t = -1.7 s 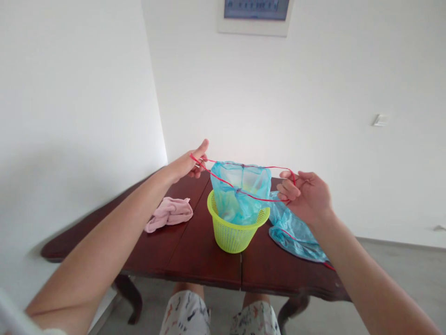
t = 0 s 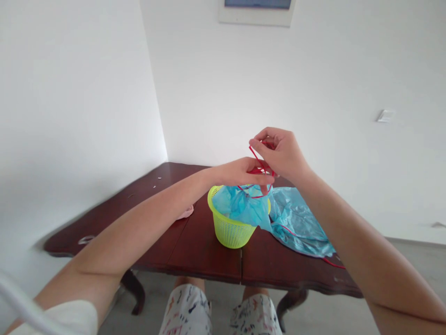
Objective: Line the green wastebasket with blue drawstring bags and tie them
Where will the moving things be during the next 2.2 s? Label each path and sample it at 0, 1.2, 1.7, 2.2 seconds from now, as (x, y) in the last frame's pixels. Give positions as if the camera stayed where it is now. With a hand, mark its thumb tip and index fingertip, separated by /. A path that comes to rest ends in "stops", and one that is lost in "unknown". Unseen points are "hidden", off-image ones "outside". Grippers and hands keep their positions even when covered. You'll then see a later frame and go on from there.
blue drawstring bag: (241, 205) (236, 196) (248, 213) (259, 205)
left hand: (279, 187)/(268, 188) (245, 149)/(249, 165) (251, 177)/(270, 170) (249, 206)/(263, 209)
right hand: (244, 139)/(255, 149) (247, 191)/(253, 200) (249, 176)/(240, 187) (259, 161)/(260, 176)

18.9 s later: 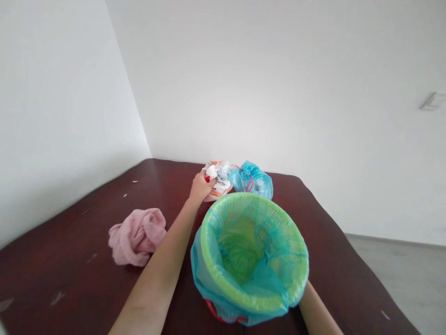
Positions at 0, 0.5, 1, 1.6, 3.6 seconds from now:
crumpled white and orange plastic bag: hidden (214, 151) (258, 202) (262, 220) (241, 255)

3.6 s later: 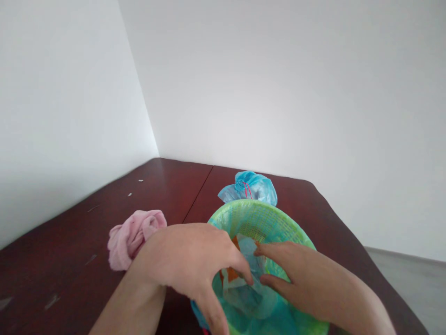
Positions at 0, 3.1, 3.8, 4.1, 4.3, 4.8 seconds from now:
blue drawstring bag: (259, 270) (249, 266) (247, 267) (247, 260) stops
crumpled white and orange plastic bag: (245, 275) (235, 264) stops
left hand: outside/(249, 302) (240, 197)/(238, 199) (232, 197)/(228, 192) (234, 190)/(230, 188) (228, 192)/(224, 188) (212, 191)/(207, 195)
right hand: (264, 279)/(251, 264) (263, 195)/(263, 196) (265, 199)/(266, 196) (269, 214)/(269, 205) (286, 220)/(279, 213) (286, 224)/(280, 217)

